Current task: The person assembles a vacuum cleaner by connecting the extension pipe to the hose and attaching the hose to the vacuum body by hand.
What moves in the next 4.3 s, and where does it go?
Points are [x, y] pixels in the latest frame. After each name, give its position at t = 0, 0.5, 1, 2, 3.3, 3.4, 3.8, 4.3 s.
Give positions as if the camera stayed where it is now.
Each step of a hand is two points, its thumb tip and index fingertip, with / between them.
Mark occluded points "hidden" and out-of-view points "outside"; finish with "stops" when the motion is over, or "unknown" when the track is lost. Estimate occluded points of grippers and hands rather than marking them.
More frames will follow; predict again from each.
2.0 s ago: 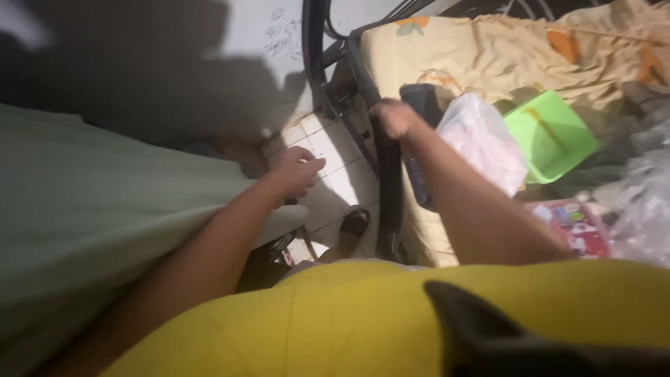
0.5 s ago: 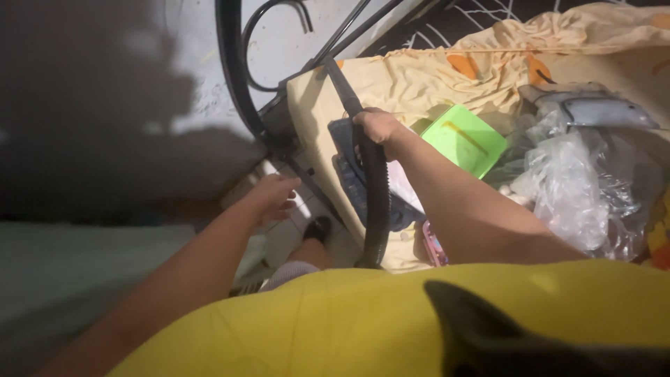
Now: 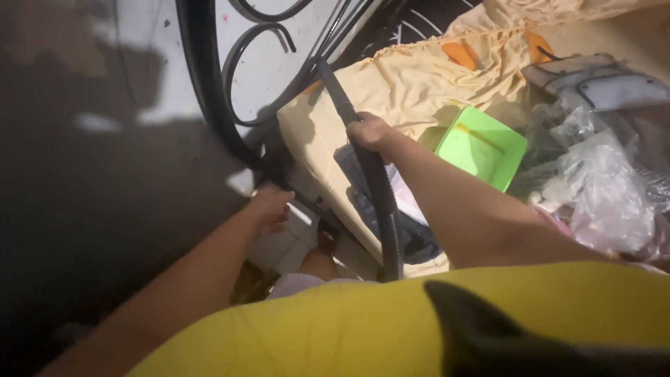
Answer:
black ribbed vacuum hose with crevice nozzle: [365, 150] [367, 128] [363, 117] [348, 138] [333, 214] [335, 225] [320, 256] [280, 240]
left hand: [292, 195]/[288, 199] [279, 159]/[276, 168] [286, 161]/[284, 166] [280, 190]/[280, 195] [300, 251]/[302, 260] [301, 255]/[305, 263] [287, 250]/[292, 258] [260, 240]/[287, 241]
right hand: [352, 131]/[352, 125] [355, 110]/[360, 104] [348, 93]/[353, 89] [337, 121]/[347, 109] [309, 202]/[318, 176] [312, 217]/[319, 188] [301, 255]/[304, 232] [259, 231]/[269, 233]

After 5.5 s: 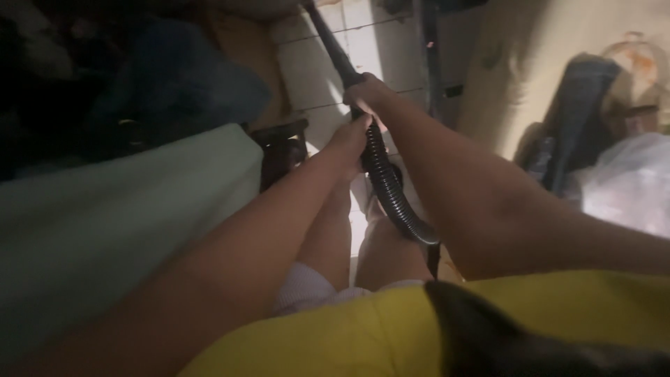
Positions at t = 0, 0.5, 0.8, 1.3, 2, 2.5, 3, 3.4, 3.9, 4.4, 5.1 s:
black ribbed vacuum hose with crevice nozzle: [363, 115] [370, 119] [363, 118] [336, 133] [339, 128] [361, 135] [367, 146] [369, 157] [397, 181] [403, 185] [427, 185]
left hand: [367, 116]/[378, 125] [375, 117]/[385, 127] [386, 147]/[382, 126] [365, 164]/[350, 136] [351, 137]/[358, 140] [366, 135]/[376, 145] [368, 136]/[382, 156] [369, 154]/[383, 175] [399, 179]/[410, 195] [402, 186]/[414, 197] [405, 163]/[401, 177]
right hand: [347, 100]/[357, 86] [351, 105]/[359, 91] [344, 106]/[353, 88] [317, 127]/[323, 108] [322, 120]/[328, 105] [342, 123]/[348, 107] [354, 130]/[353, 124] [355, 141]/[362, 138] [391, 160]/[386, 166] [399, 166]/[396, 164] [427, 171]/[424, 161]

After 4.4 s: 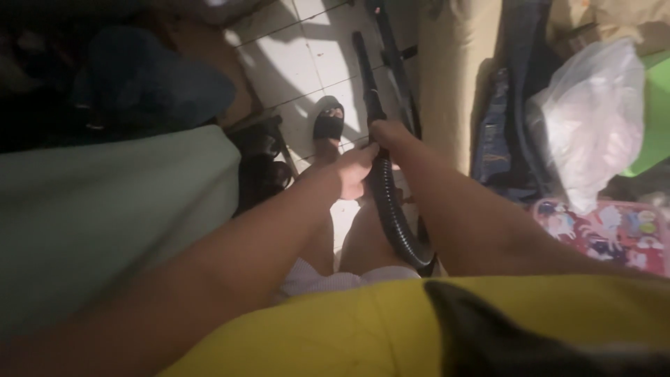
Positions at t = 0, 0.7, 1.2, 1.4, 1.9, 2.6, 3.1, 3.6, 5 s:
black ribbed vacuum hose with crevice nozzle: [379, 145] [398, 132] [484, 184] [501, 190] [493, 145] [457, 141] [459, 152] [434, 126] [381, 139]
left hand: [376, 143]/[390, 152] [371, 113]/[373, 132] [447, 83]/[454, 101] [470, 101]/[475, 127] [466, 58]/[473, 79] [436, 55]/[439, 73] [424, 125]/[431, 94] [424, 36]/[426, 57] [375, 57]/[376, 66]
right hand: [371, 128]/[369, 128] [394, 116]/[391, 110] [533, 230]/[519, 172] [559, 250]/[532, 193] [547, 194]/[523, 143] [498, 197]/[485, 142] [508, 213]/[488, 154] [465, 180]/[466, 116] [386, 185]/[413, 117]

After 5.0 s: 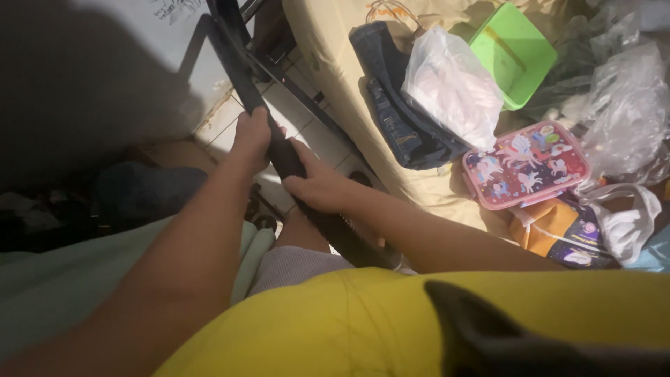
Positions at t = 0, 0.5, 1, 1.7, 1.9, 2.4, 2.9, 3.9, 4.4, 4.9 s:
black ribbed vacuum hose with crevice nozzle: [285, 157] [305, 164] [329, 124] [320, 142] [302, 142] [238, 182] [216, 191] [253, 174] [291, 155] [319, 121]
left hand: [262, 110]/[267, 115] [281, 113]/[287, 118] [308, 86]/[319, 94] [300, 108]/[296, 118] [286, 105]/[296, 111] [238, 126]/[238, 133] [226, 145]/[220, 141] [262, 126]/[255, 126] [288, 102]/[281, 110] [316, 75]/[321, 84]
right hand: [286, 181]/[290, 134] [311, 191]/[315, 147] [334, 138]/[337, 109] [325, 163]/[326, 126] [301, 160]/[308, 122] [243, 204]/[254, 167] [274, 212]/[279, 195] [289, 187]/[291, 182] [315, 161]/[316, 162] [326, 128]/[317, 125]

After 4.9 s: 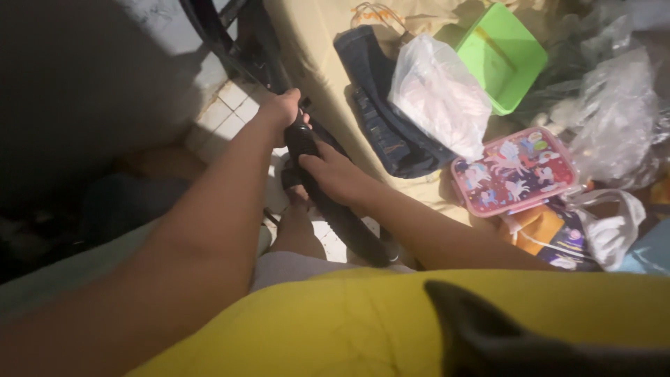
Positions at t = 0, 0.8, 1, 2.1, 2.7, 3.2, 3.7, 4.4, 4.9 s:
black ribbed vacuum hose with crevice nozzle: [299, 141] [303, 132] [301, 130] [303, 132] [326, 84] [347, 81] [341, 81] [341, 97] [332, 84]
left hand: [297, 91]/[302, 99] [298, 80]/[294, 87] [296, 79]/[291, 86] [288, 83]/[289, 95] [310, 44]/[314, 52] [319, 47]/[307, 57] [313, 46]/[294, 54] [310, 71]/[286, 81] [310, 49]/[302, 56]
right hand: [304, 156]/[296, 149] [308, 145]/[302, 136] [308, 145]/[302, 133] [315, 147]/[309, 137] [346, 102]/[340, 74] [372, 98]/[358, 62] [361, 97]/[352, 59] [361, 115]/[351, 80] [350, 105]/[343, 67]

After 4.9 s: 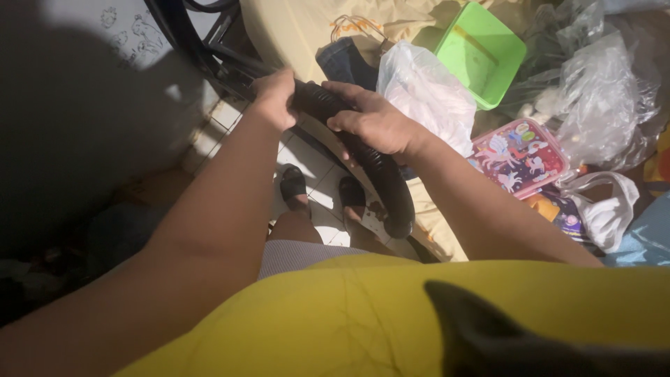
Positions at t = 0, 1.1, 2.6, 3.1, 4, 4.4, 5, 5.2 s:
black ribbed vacuum hose with crevice nozzle: [316, 102] [288, 75] [286, 110] [280, 93] [267, 115] [271, 161] [286, 171] [271, 158]
left hand: [292, 68]/[287, 75] [270, 34]/[277, 44] [269, 84]/[278, 88] [270, 72]/[283, 77] [264, 90]/[269, 94] [265, 135]/[261, 137] [280, 154]/[276, 157] [268, 139]/[278, 143]
right hand: [333, 124]/[324, 87] [290, 101]/[290, 56] [287, 123]/[280, 89] [284, 101]/[277, 78] [255, 126]/[260, 94] [268, 179]/[268, 141] [282, 183]/[280, 155] [260, 161]/[259, 136]

